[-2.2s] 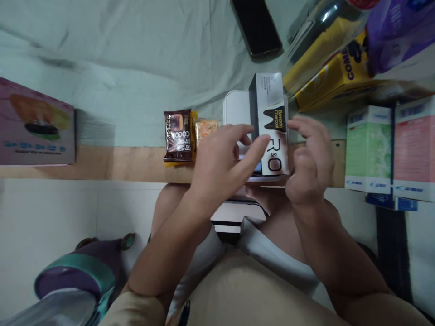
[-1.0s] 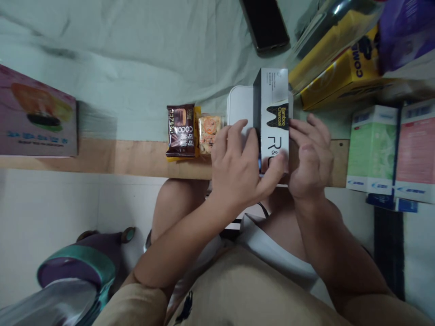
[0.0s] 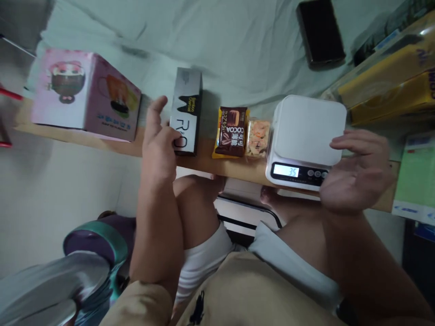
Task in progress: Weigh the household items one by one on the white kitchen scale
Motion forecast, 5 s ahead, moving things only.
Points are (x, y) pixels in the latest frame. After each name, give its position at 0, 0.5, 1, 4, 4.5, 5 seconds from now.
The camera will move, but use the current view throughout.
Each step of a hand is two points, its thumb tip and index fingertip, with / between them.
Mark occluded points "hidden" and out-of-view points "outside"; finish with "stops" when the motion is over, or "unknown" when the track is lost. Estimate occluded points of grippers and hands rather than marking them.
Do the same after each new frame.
black and silver R&O toothpaste box: (186, 110) (209, 124) (204, 127) (208, 122) stops
green and white toothpaste box: (417, 177) (417, 177) (417, 177) (362, 145) (330, 124) (354, 115)
left hand: (182, 124)/(167, 99) (196, 141)/(199, 120) (190, 125)/(186, 116) (325, 216)/(395, 167) (323, 185)/(330, 136) (312, 122)/(328, 116)
right hand: (381, 174)/(326, 147) (376, 171)/(328, 164) (373, 165)/(331, 166) outside/(432, 179) outside/(390, 142) (394, 141)/(344, 135)

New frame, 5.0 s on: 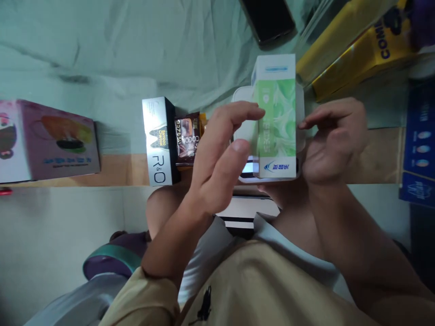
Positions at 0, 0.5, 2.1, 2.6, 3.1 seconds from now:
green and white toothpaste box: (276, 116) (275, 115) (136, 142) (139, 139) (150, 137)
left hand: (229, 137)/(261, 117) (249, 138)/(264, 108) (129, 153)/(133, 137) (137, 136)/(140, 136) (147, 137)/(149, 129)
right hand: (335, 129)/(299, 123) (316, 133)/(300, 116) (294, 160)/(267, 144) unknown

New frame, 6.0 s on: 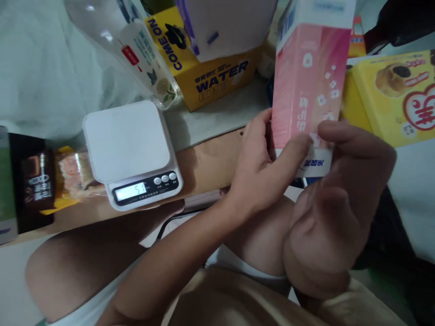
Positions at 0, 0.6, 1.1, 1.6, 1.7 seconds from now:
pink and white toothpaste box: hidden (71, 146) (75, 147) (28, 166) (28, 166)

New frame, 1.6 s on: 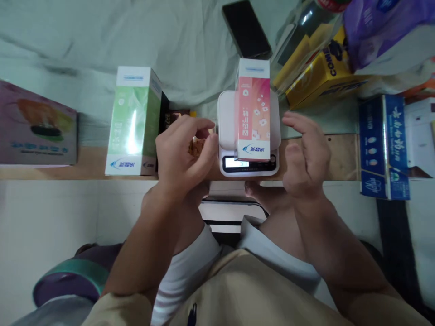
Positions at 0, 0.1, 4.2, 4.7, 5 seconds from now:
left hand: (220, 131)/(221, 133) (222, 135)/(224, 135) (341, 197)/(334, 204) unknown
right hand: (290, 147)/(281, 119) (288, 146)/(279, 119) outside outside outside

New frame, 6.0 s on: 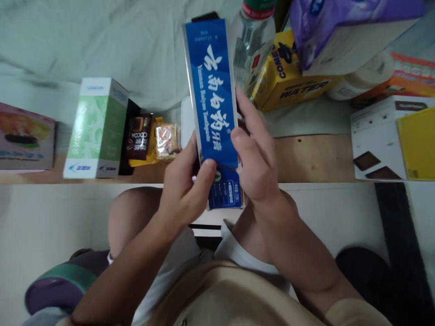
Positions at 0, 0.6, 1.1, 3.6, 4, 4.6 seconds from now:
blue Yunnan Baiyao toothpaste box: (213, 113) (193, 106) (155, 110) outside (18, 129) (40, 125)
left hand: (217, 154)/(223, 134) (204, 122)/(198, 137) (142, 127)/(162, 131) outside (15, 160)/(36, 132) (36, 152)/(59, 136)

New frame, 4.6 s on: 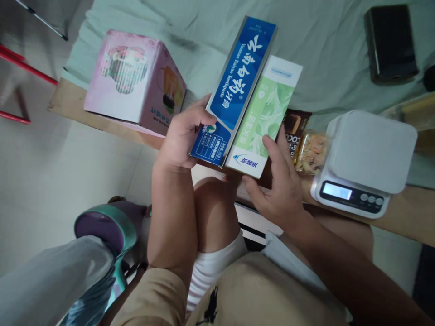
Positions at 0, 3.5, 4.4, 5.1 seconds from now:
blue Yunnan Baiyao toothpaste box: (235, 91) (235, 82) stops
left hand: (213, 119)/(230, 107) outside (414, 167)/(427, 130) (407, 183)/(421, 143)
right hand: (245, 177)/(263, 134) outside outside outside

